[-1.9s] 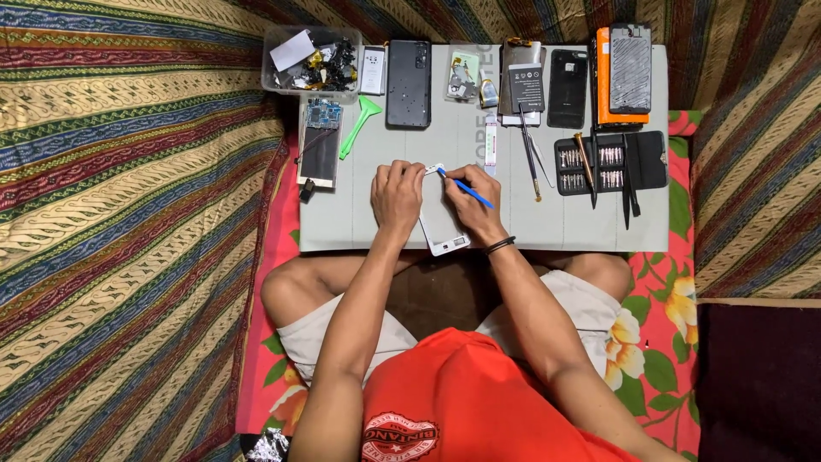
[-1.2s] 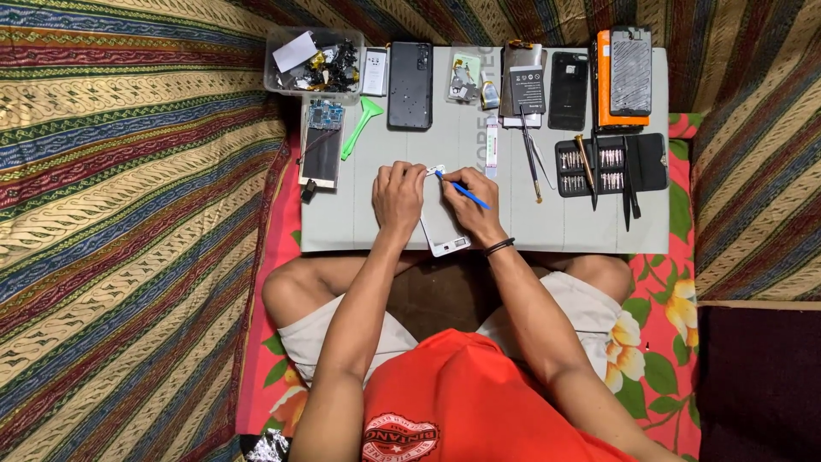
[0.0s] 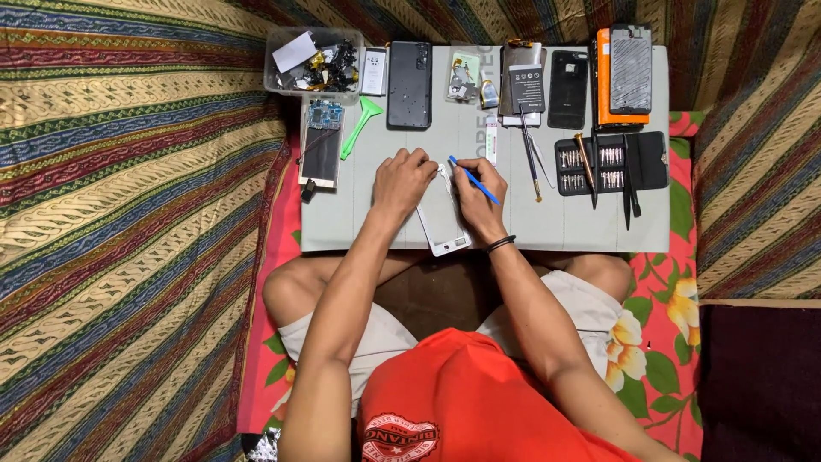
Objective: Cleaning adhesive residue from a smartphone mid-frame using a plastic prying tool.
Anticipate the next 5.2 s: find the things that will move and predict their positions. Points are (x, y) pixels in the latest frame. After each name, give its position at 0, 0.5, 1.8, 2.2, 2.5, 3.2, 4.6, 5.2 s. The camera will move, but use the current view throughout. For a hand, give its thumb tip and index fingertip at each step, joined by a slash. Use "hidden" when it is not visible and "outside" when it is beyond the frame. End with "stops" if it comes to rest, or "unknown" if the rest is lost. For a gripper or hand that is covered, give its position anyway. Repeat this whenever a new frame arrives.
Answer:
white phone mid-frame: (441, 212) (442, 210) (430, 209) (429, 209) (429, 209) (424, 210) (422, 212) (455, 230)
blue plastic prying tool: (473, 180) (469, 184) (468, 183) (469, 183) (469, 183) (466, 186) (466, 191) (527, 192)
left hand: (431, 168)/(430, 169) (435, 164)/(431, 168) (435, 173)/(434, 173) (432, 169)/(431, 171) (425, 165)/(426, 169) (390, 150)/(402, 148) (406, 186)/(406, 179) (438, 190)/(440, 169)
right hand: (458, 168)/(458, 164) (454, 170)/(453, 167) (454, 171)/(453, 169) (455, 171)/(454, 168) (455, 170)/(453, 167) (452, 173)/(451, 169) (453, 176)/(449, 170) (490, 180)/(493, 171)

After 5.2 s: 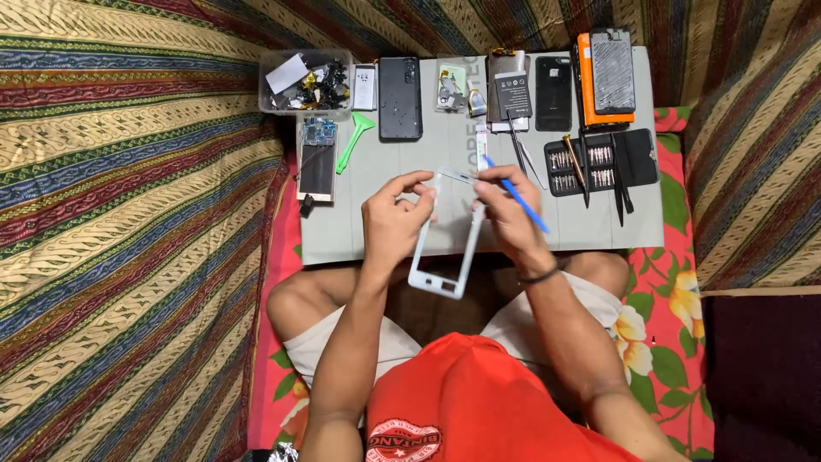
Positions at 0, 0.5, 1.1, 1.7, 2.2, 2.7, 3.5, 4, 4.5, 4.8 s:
white phone mid-frame: (448, 235) (477, 269) (463, 243) (473, 219) (484, 217) (507, 191) (495, 189) (511, 183) (450, 200) (450, 203)
blue plastic prying tool: (516, 194) (563, 208) (551, 263) (546, 266) (558, 263) (563, 245) (552, 243) (562, 239) (539, 249) (536, 260)
left hand: (429, 196)/(429, 176) (446, 210)/(454, 186) (420, 194)/(421, 164) (444, 173)/(441, 140) (457, 154)/(459, 129) unknown
right hand: (479, 184)/(482, 175) (535, 203)/(530, 188) (511, 271)/(510, 244) (503, 262)/(511, 245) (514, 253)/(523, 238) (527, 231)/(537, 220) (517, 230)/(529, 219) (527, 226)/(537, 215) (507, 245)/(515, 225) (812, 429)/outside

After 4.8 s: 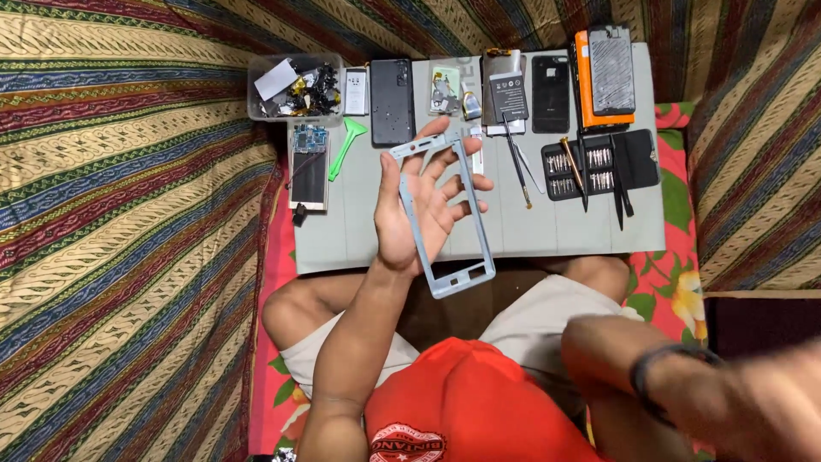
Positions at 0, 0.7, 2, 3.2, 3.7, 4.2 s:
white phone mid-frame: (444, 214) (427, 214) (431, 209) (431, 208) (439, 209) (440, 217)
blue plastic prying tool: (534, 268) (524, 299) (497, 268) (501, 263) (512, 274) (497, 278)
left hand: (381, 157)/(442, 120) (369, 165)/(400, 135) (388, 176)/(389, 165) (390, 175)/(392, 169) (401, 172)/(404, 174) (415, 182)/(415, 182)
right hand: (817, 451)/outside (492, 314)/(490, 281) (459, 259)/(466, 247) (470, 253)/(469, 242) (480, 266)/(477, 252) (465, 269)/(460, 258)

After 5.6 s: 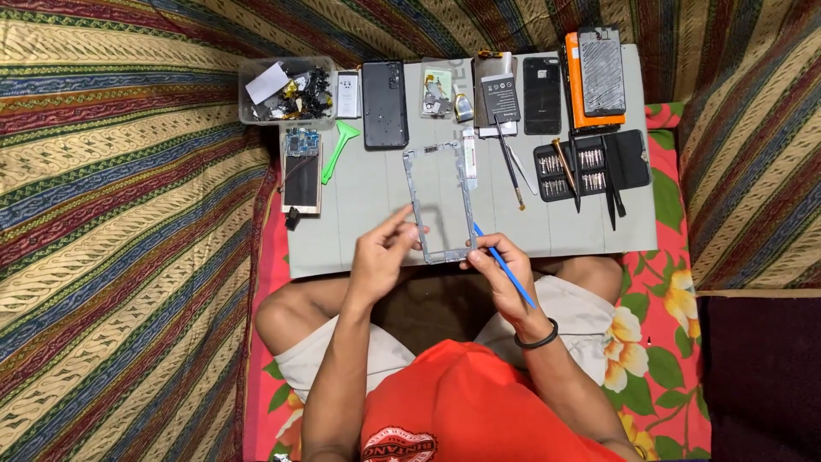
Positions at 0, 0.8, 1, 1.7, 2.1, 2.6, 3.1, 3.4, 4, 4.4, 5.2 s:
white phone mid-frame: (440, 203) (419, 218) (413, 215) (423, 200) stops
blue plastic prying tool: (504, 266) (487, 272) (528, 245) (462, 170) (461, 166) (467, 167) (471, 169) (463, 173) (462, 170) (459, 171) (456, 174)
left hand: (415, 235)/(415, 209) (400, 214)/(415, 210) (402, 209)/(417, 207) (407, 192)/(399, 183) (408, 190)/(401, 174) (407, 191)/(402, 175) stops
right hand: (471, 253)/(469, 245) (458, 266)/(458, 249) (496, 230)/(479, 219) (451, 169)/(449, 166) (445, 167)/(443, 163) (449, 167)/(446, 164) (448, 164)/(446, 162) (445, 167)/(442, 165) (442, 167)/(438, 164) stops

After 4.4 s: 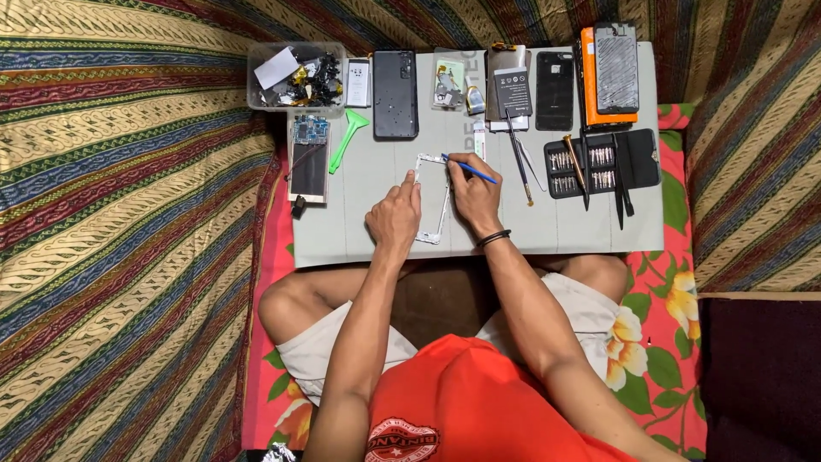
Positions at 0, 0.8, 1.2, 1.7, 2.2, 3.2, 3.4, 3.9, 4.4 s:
blue plastic prying tool: (470, 168) (467, 171) (465, 174) (467, 177) (467, 175) (458, 178) (460, 178) (463, 185) (464, 188)
left hand: (416, 187)/(411, 175) (416, 187)/(411, 176) (416, 187)/(410, 176) (415, 188)/(410, 176) (413, 186)/(408, 173) (411, 189)/(408, 172) (411, 189)/(406, 172) (427, 179)/(419, 159) (424, 170)/(416, 161)

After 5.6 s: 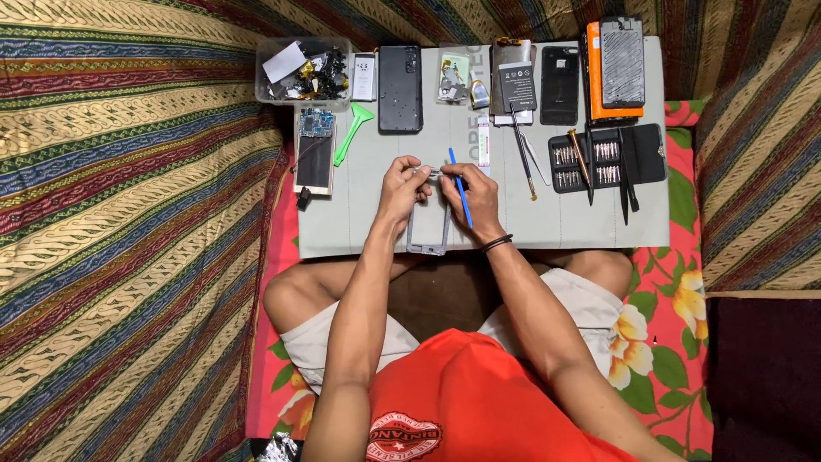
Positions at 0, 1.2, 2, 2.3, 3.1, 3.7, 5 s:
blue phone circuit board: (317, 122) (317, 122) (304, 130) (296, 124) (300, 124) (303, 122) (291, 130)
left hand: (425, 169)/(418, 163) (299, 157)/(296, 158) (285, 134)/(285, 132) (281, 132)/(283, 132) (292, 137)/(291, 131) (293, 135)/(289, 126) (309, 147)/(296, 128)

